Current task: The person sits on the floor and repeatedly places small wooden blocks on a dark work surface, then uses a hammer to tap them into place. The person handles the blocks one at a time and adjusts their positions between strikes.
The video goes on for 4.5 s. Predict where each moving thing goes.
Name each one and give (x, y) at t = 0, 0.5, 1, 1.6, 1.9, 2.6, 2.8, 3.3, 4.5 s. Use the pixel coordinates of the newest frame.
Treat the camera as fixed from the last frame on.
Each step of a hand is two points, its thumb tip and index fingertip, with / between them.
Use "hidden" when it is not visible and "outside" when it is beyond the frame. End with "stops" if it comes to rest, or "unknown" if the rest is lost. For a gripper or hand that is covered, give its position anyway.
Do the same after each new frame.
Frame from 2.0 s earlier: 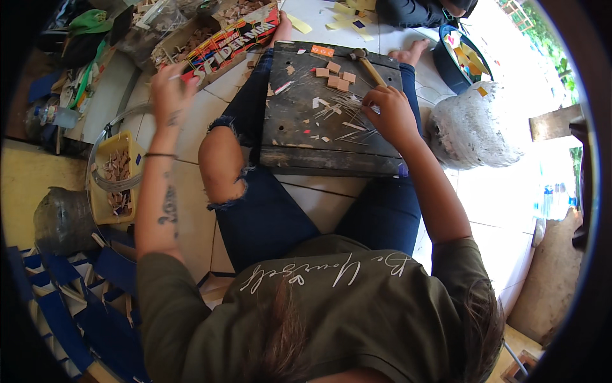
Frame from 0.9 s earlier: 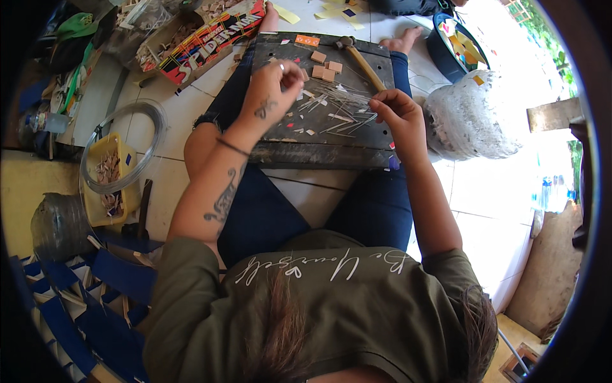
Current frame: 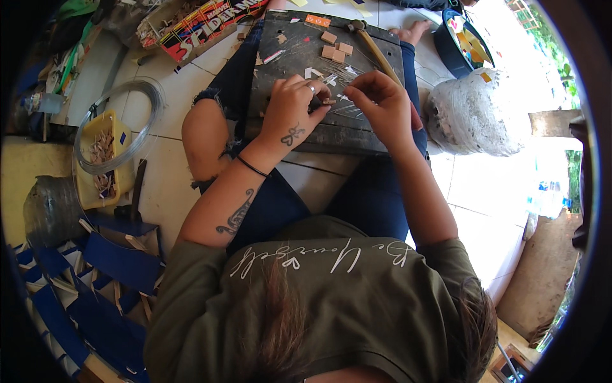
hammer with wooden handle: (384, 65) (384, 65) (384, 65) (384, 65) (384, 65) (393, 80) (390, 105) (385, 114) (374, 69)
left hand: (328, 106)/(326, 100) (329, 107)/(324, 101) (328, 107)/(323, 101) (328, 105)/(322, 101) (336, 98)/(329, 95) (333, 96)/(328, 97) (333, 96)/(329, 97) (333, 95)/(328, 96) (341, 106)/(335, 101)
right hand: (347, 90)/(351, 88) (339, 93)/(344, 89) (337, 93)/(343, 90) (336, 93)/(340, 87) (334, 90)/(340, 82) (412, 123)/(404, 102) (417, 162)/(414, 128) (417, 171)/(415, 135) (341, 91)/(340, 88)

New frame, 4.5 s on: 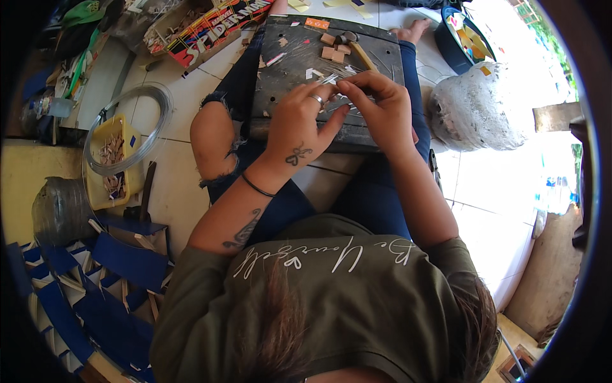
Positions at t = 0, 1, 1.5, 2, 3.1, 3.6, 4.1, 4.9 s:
hammer with wooden handle: (369, 65) (369, 65) (369, 65) (378, 73) (381, 112) (384, 104) (388, 106) (353, 121)
left hand: (340, 103)/(335, 99) (342, 109)/(339, 107) (334, 94)/(332, 89) (335, 95)/(332, 94) (334, 93)/(330, 93) (335, 94)/(330, 95) (333, 92)/(329, 93) (293, 107)/(293, 99)
right hand: (339, 88)/(339, 86) (356, 86)/(350, 98) (336, 80)/(343, 77) (394, 101)/(397, 88) (419, 166)/(413, 130) (417, 162)/(412, 126) (418, 162)/(414, 127) (379, 166)/(374, 133)

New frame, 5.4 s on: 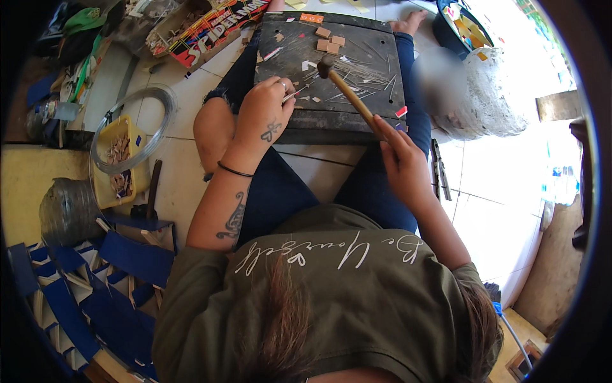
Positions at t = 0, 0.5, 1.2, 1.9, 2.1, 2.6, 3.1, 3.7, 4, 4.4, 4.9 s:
hammer with wooden handle: (355, 101) (381, 83) (362, 80) (364, 75) (362, 86) (366, 84) (389, 52) (372, 41) stops
small square wooden block: (322, 45) (322, 45) (322, 45) (322, 45) (322, 45) (322, 45) (322, 45) (322, 45) (322, 45) (324, 46) (307, 73)
left hand: (292, 99)/(290, 93) (322, 80)/(318, 80) (323, 70)/(318, 74) (326, 74)/(321, 77) (326, 75)/(321, 77) (325, 76)/(320, 77) (283, 66)/(285, 68) (122, 123)/(115, 120) (249, 50)/(246, 30) (323, 49)/(316, 40) (322, 77)/(316, 71)
right hand: (382, 144)/(376, 113) (407, 137)/(406, 106) (405, 138)/(395, 101) (410, 134)/(399, 97) (409, 136)/(399, 100) (406, 140)/(397, 104) (408, 81)/(406, 58) (363, 79)/(362, 67) (357, 73)/(358, 68) (368, 69)/(368, 67) (363, 69)/(359, 63)

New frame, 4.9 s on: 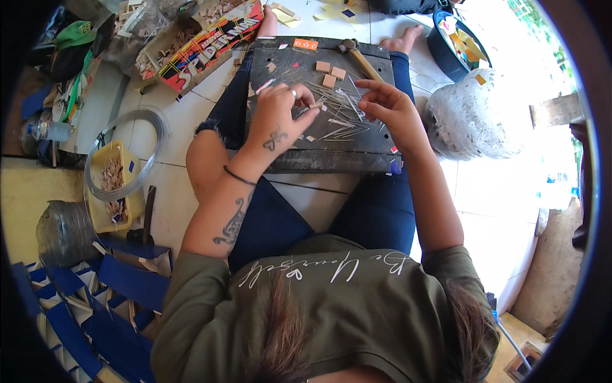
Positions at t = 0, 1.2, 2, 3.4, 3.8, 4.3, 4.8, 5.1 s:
hammer with wooden handle: (370, 71) (370, 71) (370, 71) (371, 147) (365, 155) (388, 95) (382, 96) (382, 96)
small square wooden block: (301, 108) (305, 125) (305, 124) hidden hidden hidden hidden hidden
short thin metal wire: (355, 87) (321, 119) (319, 118) (327, 116) (327, 118) hidden hidden hidden
left hand: (317, 111)/(310, 105) (319, 128)/(314, 123) (319, 125)/(314, 120) (320, 115)/(317, 119) (322, 118)/(316, 120) (320, 119)/(317, 119) (340, 137)/(334, 136) (339, 141)/(332, 139)
right hand: (359, 103)/(355, 95) (326, 116)/(331, 111) (324, 114)/(327, 111) (404, 191)/(402, 155) (400, 191)/(396, 155) (404, 132)/(402, 108) (351, 134)/(355, 123) (347, 133)/(348, 126)

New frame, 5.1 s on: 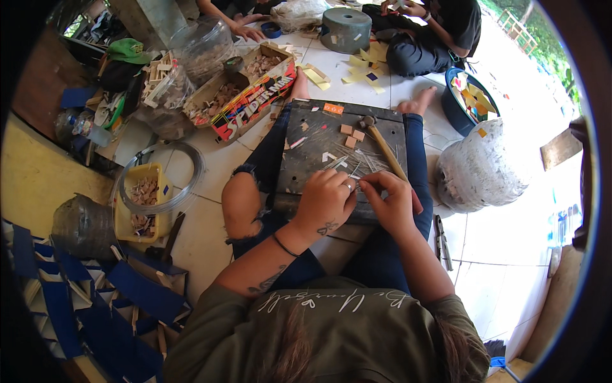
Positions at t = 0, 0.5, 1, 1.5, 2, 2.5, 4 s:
hammer with wooden handle: (390, 157) (390, 157) (390, 157) (385, 154) (378, 185) (374, 193) (373, 195)
left hand: (354, 192)/(349, 190) (358, 189)/(352, 194) (353, 179)/(350, 177) (344, 173)/(340, 172) stops
right hand: (361, 186)/(363, 180) (367, 178)/(364, 182) (359, 166)/(363, 166) (403, 184)/(410, 164) (403, 229)/(403, 203) (409, 236)/(405, 208) (408, 236)/(403, 208)

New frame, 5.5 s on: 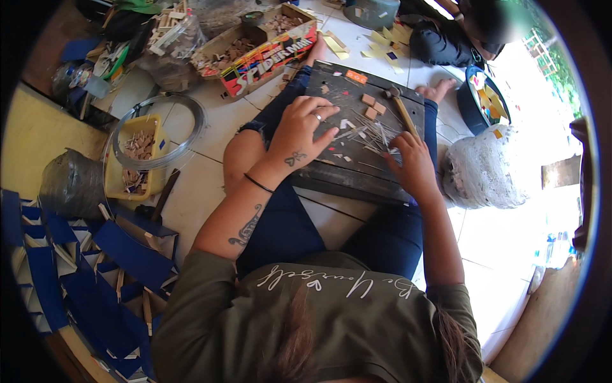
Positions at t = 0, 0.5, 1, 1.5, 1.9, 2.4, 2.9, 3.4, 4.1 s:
small square wooden block: (368, 100) (368, 100) (365, 99) (348, 151) (350, 150) (349, 153) (348, 152) (349, 152) hidden
short thin metal wire: hidden hidden hidden (392, 141) (394, 137) (367, 148) (362, 149) (362, 150) hidden
left hand: (334, 128)/(338, 110) (346, 113)/(348, 96) (365, 104)/(365, 98) (355, 154)/(356, 150) (355, 154)/(356, 148) (356, 157)/(355, 151) (356, 158)/(355, 153) (357, 157)/(356, 153) (362, 150)/(357, 151)
right hand: (386, 154)/(391, 150) (394, 144)/(398, 143) (397, 151)/(399, 149) (398, 143)/(399, 140) (396, 141)/(395, 130) (373, 142)/(374, 140) (367, 147)/(371, 142) (368, 148)/(371, 144) (411, 148)/(421, 135)

